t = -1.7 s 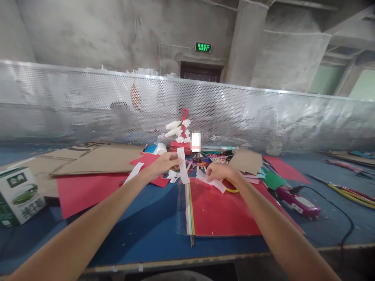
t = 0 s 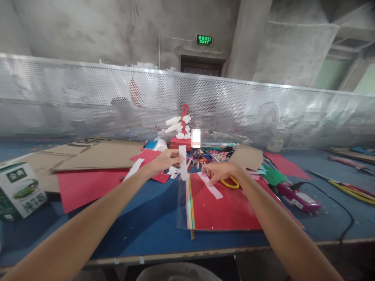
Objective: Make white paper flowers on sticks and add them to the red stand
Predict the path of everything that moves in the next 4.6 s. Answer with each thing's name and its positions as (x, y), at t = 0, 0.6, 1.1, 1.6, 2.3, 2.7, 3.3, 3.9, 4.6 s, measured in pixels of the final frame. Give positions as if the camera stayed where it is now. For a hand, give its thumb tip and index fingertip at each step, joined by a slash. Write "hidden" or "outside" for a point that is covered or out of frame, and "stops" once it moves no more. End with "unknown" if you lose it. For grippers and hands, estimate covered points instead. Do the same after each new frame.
white paper strip: (183, 162) (185, 161) (186, 160) (185, 167) (186, 168) (189, 167) (191, 163) (191, 160) (191, 157)
left hand: (184, 160)/(184, 161) (186, 159)/(188, 157) (181, 153)/(179, 154) (187, 169)/(186, 166) (187, 171)/(185, 171) (188, 168)/(184, 170) (188, 168)/(186, 170) (189, 167)/(187, 167) (191, 164)/(192, 162)
right hand: (211, 187)/(204, 176) (191, 171)/(189, 153) (189, 163)/(188, 163) (187, 168)/(188, 167) (187, 167)/(189, 165) (185, 177)/(184, 166) (188, 165)/(187, 165) (192, 156)/(191, 158) (191, 160)/(191, 157)

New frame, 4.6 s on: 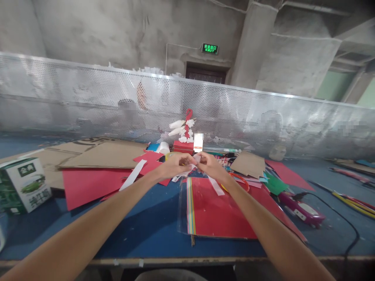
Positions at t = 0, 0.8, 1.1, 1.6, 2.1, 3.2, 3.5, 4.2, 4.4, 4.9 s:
white paper strip: (195, 161) (186, 166) (188, 167) (187, 168) (187, 168) (189, 167) stops
left hand: (194, 168)/(195, 166) (190, 160)/(188, 157) (188, 162)/(192, 160) (189, 160)/(191, 159) (187, 164)/(189, 161) (189, 160)/(190, 160) (190, 161)/(188, 161) (190, 163)/(191, 160) (189, 161)/(191, 160) (183, 161)/(188, 160)
right hand: (194, 164)/(194, 161) (189, 167)/(190, 169) (193, 168)/(192, 170) (192, 171)/(190, 170) (190, 168)/(189, 171) (193, 169)/(191, 171) (190, 170)/(191, 173) (189, 167)/(194, 171) (189, 168)/(193, 172) (190, 168)/(190, 171)

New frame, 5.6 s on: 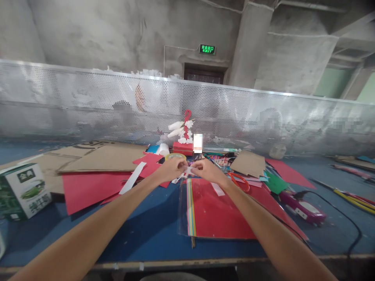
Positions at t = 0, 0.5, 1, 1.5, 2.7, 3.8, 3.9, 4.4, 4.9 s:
white paper strip: (189, 169) (192, 169) (190, 167) (191, 164) (191, 163) (191, 161) (191, 161) (191, 163) (189, 165)
left hand: (185, 168)/(186, 169) (188, 169)/(186, 170) (187, 169)/(187, 170) (190, 165)/(186, 168) (191, 163)/(189, 167) (189, 162)/(189, 164) (189, 161)/(188, 163) (189, 163)/(187, 166) (189, 166)/(187, 168)
right hand: (191, 171)/(190, 173) (188, 177)/(188, 168) (189, 166)/(189, 167) (191, 163)/(191, 165) (192, 162)/(192, 164) (193, 160)/(191, 166) (192, 161)/(191, 161) (194, 159)/(197, 174) (191, 166)/(190, 166)

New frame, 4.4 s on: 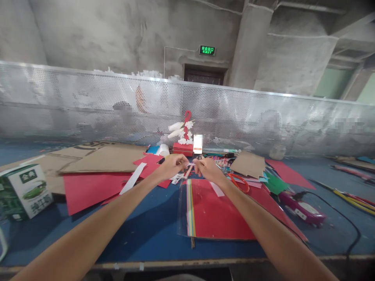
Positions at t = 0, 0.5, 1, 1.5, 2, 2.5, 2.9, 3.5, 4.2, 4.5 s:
right hand: (193, 160)/(197, 175) (191, 166)/(190, 167) (191, 162)/(195, 172) (193, 164)/(194, 167) (192, 161)/(193, 170) (188, 166)/(190, 168) (189, 166)/(191, 171) (192, 163)/(194, 167) (191, 160)/(198, 174) (192, 160)/(199, 174)

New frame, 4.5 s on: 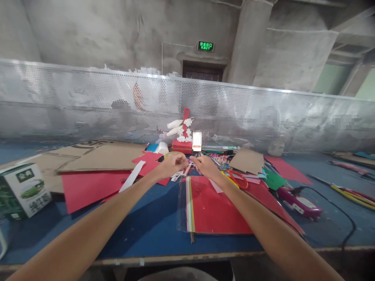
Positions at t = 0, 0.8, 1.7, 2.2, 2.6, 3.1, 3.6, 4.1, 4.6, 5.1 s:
white paper strip: (216, 187) (216, 187) (216, 187) (215, 183) (213, 176) (196, 174) (191, 167) (190, 169) stops
left hand: (188, 164)/(186, 166) (178, 167)/(178, 169) (178, 174)/(179, 174) (182, 169)/(181, 170) (182, 168)/(183, 168) (192, 168)/(192, 162) (187, 163)/(186, 158) (191, 173)/(190, 173) (187, 173)/(189, 171) (193, 174)/(189, 175)
right hand: (191, 157)/(198, 171) (191, 160)/(195, 169) (198, 157)/(203, 166) (205, 173)/(206, 170) (208, 169)/(204, 167) (193, 168)/(195, 163) (194, 170)/(195, 172) (196, 172)/(196, 174) (198, 172)/(197, 174) (195, 171)/(195, 172)

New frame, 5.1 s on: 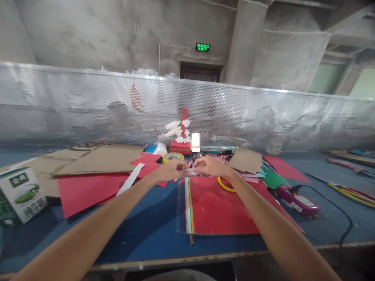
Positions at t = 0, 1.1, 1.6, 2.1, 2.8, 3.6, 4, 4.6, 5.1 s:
white paper strip: (190, 171) (193, 168) (193, 166) (194, 163) (193, 158) (183, 166) (186, 167) (186, 169) (186, 166)
right hand: (194, 171)/(193, 173) (192, 171)/(188, 171) (192, 166)/(191, 167) (192, 164)/(193, 167) (193, 163)/(193, 161) (185, 169)/(184, 158) (189, 168)/(187, 163) (190, 169)/(186, 168) (188, 170)/(188, 170)

